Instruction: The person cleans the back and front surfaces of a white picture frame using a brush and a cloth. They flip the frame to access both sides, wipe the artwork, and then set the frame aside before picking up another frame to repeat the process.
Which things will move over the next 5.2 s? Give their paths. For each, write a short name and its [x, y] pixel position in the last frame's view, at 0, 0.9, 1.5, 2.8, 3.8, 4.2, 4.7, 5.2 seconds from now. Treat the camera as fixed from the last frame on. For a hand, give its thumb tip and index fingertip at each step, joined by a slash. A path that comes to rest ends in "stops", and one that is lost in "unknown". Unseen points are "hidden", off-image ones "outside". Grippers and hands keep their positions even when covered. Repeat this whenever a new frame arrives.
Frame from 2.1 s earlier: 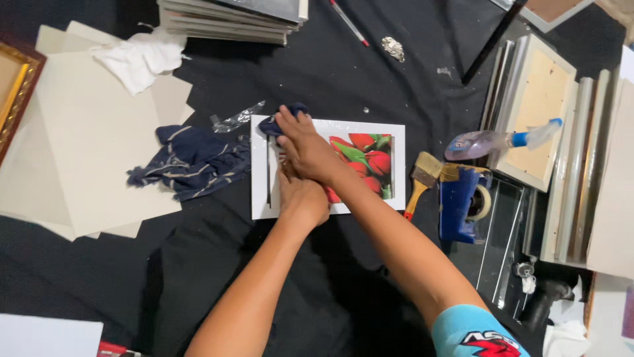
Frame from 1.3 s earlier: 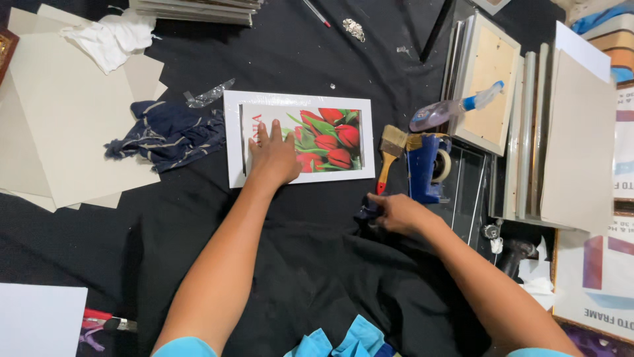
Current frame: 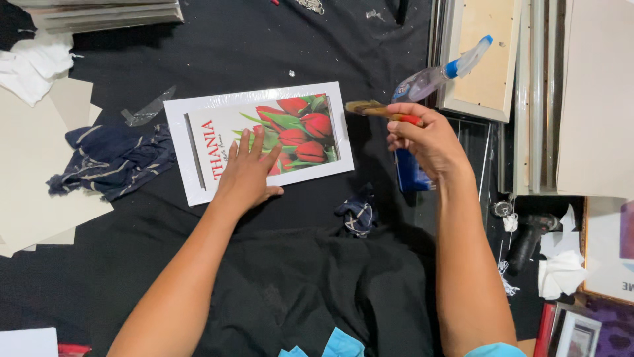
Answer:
small dark blue cloth: [357, 215] [357, 215] [357, 215] [357, 215] [357, 215] [357, 215] [345, 202] [367, 157]
paintbrush with red-tipped handle: [380, 111] [287, 100] [137, 122] [239, 147] [330, 122] [368, 148] [370, 159] [370, 159]
left hand: [281, 193]/[279, 148] [276, 187]/[281, 149] [275, 179]/[277, 154] [284, 168]/[271, 141] [284, 174]/[272, 142] [228, 155]/[190, 129] [249, 184]/[231, 142] [268, 189]/[260, 148]
right hand: [389, 125]/[388, 111] [285, 88]/[291, 86] [142, 127]/[132, 121] [256, 161]/[253, 151] [333, 140]/[324, 128] [366, 188]/[375, 173] [348, 199]/[346, 191] [372, 163]/[381, 143]

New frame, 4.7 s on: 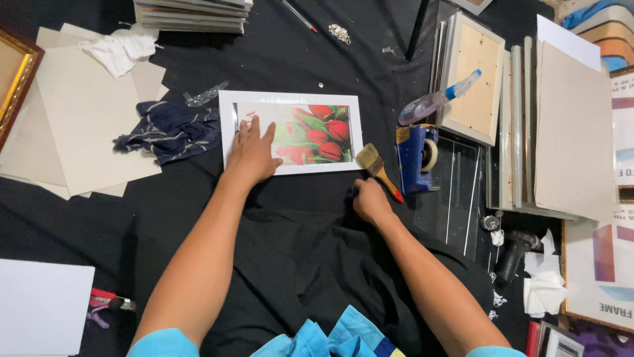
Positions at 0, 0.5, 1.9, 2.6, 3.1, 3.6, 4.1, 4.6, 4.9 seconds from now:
small dark blue cloth: [355, 198] [378, 159] [352, 159] [284, 95] [238, 144] [235, 143] [373, 198] stops
left hand: [281, 162]/[270, 127] [292, 174]/[289, 139] [314, 182]/[307, 150] [317, 179]/[304, 154] [308, 165]/[314, 146] [313, 185]/[310, 145] [272, 133]/[244, 118] [253, 119]/[213, 117] [258, 117]/[223, 118]
right hand: [358, 195]/[356, 189] [382, 163]/[390, 148] [336, 177]/[355, 165] [266, 118]/[287, 106] [217, 184]/[239, 152] [234, 163]/[236, 160] [379, 185]/[378, 177] [347, 146]/[365, 146] [366, 139]/[378, 126]

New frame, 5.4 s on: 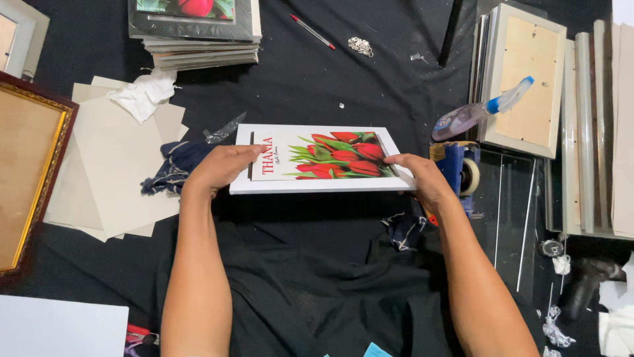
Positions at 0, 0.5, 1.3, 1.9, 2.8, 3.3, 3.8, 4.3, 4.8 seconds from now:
white picture frame with tulip print: [320, 159] [344, 164] [326, 179] [315, 175] [312, 176] [312, 176] [312, 176] [311, 172] [310, 170]
paintbrush with red-tipped handle: [430, 215] [430, 215] [430, 215] [430, 215] [416, 196] outside outside [397, 236] [379, 227]
left hand: [259, 154]/[264, 148] [209, 158]/[275, 157] [262, 151]/[254, 180] [266, 157]/[246, 182] [337, 216]/[329, 188] [400, 303]/[395, 294] [347, 244]/[344, 218] [339, 243]/[341, 202] [339, 232]/[342, 201]
right hand: [396, 160]/[387, 158] [473, 119]/[419, 156] [397, 159]/[398, 165] [379, 157]/[380, 152] [424, 196]/[442, 193] [448, 214]/[428, 174] [388, 205]/[383, 186] [366, 207]/[368, 208] [362, 209]/[374, 210]

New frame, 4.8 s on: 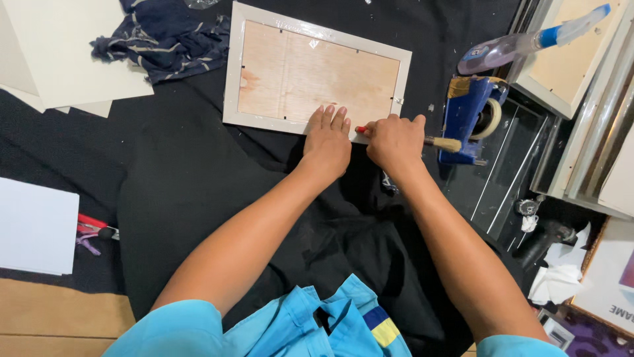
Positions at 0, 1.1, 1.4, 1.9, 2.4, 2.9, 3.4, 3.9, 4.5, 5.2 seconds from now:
white picture frame with tulip print: [316, 74] [316, 75] [313, 74] [312, 76] [315, 75] [318, 75] [320, 85] [321, 82] [321, 87] [326, 87]
paintbrush with red-tipped handle: [414, 140] [356, 104] [349, 81] [319, 64] [322, 60] [324, 62] [369, 53] [358, 42] [370, 71] [442, 71]
left hand: [336, 154]/[345, 120] [339, 153]/[326, 128] [345, 148]/[331, 121] [315, 127]/[307, 98] [309, 140]/[300, 111] [319, 133]/[309, 105] [352, 120]/[319, 77] [344, 119]/[309, 69] [342, 116]/[310, 68] [363, 142]/[357, 92]
right hand: [367, 133]/[379, 136] [315, 115]/[309, 114] [304, 108]/[301, 92] [269, 70]/[272, 73] [275, 70]/[277, 71] [273, 72]/[278, 74] [323, 46]/[319, 35] [305, 43]/[295, 34] [315, 67]/[317, 42] [400, 66]/[385, 57]

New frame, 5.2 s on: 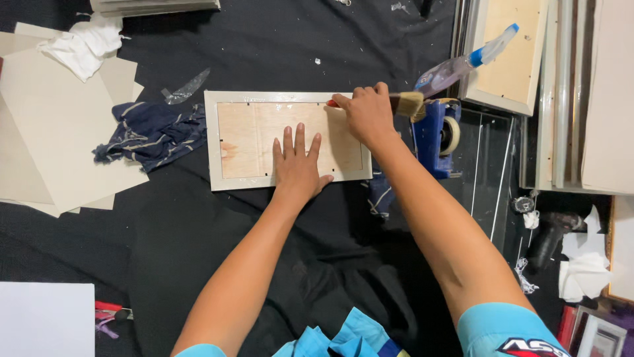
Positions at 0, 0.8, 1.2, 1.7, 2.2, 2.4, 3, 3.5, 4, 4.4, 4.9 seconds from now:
white picture frame with tulip print: [289, 139] [286, 137] [285, 138] [283, 140] [285, 139] [286, 140] [284, 137] [283, 140] [291, 139] [295, 144] [304, 135]
paintbrush with red-tipped handle: [388, 103] [377, 101] [376, 106] [409, 173] [400, 170] [402, 170] [401, 169] [399, 175] [421, 186] stops
left hand: [332, 180]/[317, 137] [331, 178]/[316, 136] [330, 178]/[315, 137] [330, 180]/[315, 137] [330, 179]/[315, 137] [331, 179]/[315, 137] [330, 178]/[315, 136] [328, 177]/[312, 139] [245, 145]/[212, 145] [238, 149]/[201, 155] [221, 138]/[213, 142]
right hand: [350, 107]/[336, 103] [337, 107]/[327, 103] [334, 113]/[326, 105] [376, 156]/[371, 143] [367, 148]/[364, 135] [366, 150]/[364, 136] [366, 146]/[364, 138] [368, 146]/[369, 140] [365, 146]/[374, 142] [357, 155]/[368, 156] [380, 137]/[386, 137]

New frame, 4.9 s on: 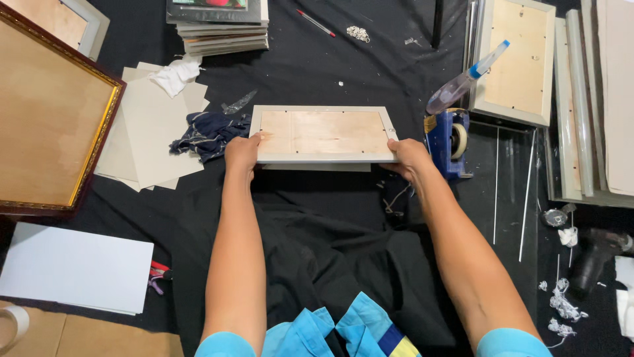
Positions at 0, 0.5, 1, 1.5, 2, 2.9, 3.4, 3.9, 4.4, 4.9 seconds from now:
white picture frame with tulip print: [323, 134] [338, 120] [359, 105] [323, 89] [281, 51] outside outside outside stops
left hand: [259, 136]/[253, 142] [264, 138]/[269, 132] [291, 145]/[281, 117] [307, 144]/[291, 122] [293, 115]/[273, 98] [255, 93]/[253, 96] [264, 96]/[272, 99] [272, 105]/[280, 106] [338, 150]/[340, 148] [445, 168]/[442, 161]
right hand: [390, 139]/[398, 143] [415, 123]/[414, 123] [478, 94]/[436, 108] [330, 158]/[330, 153] [320, 124]/[320, 113] outside [249, 3]/[261, 5] [325, 96]/[327, 90] [450, 104]/[450, 103] [482, 95]/[485, 100]

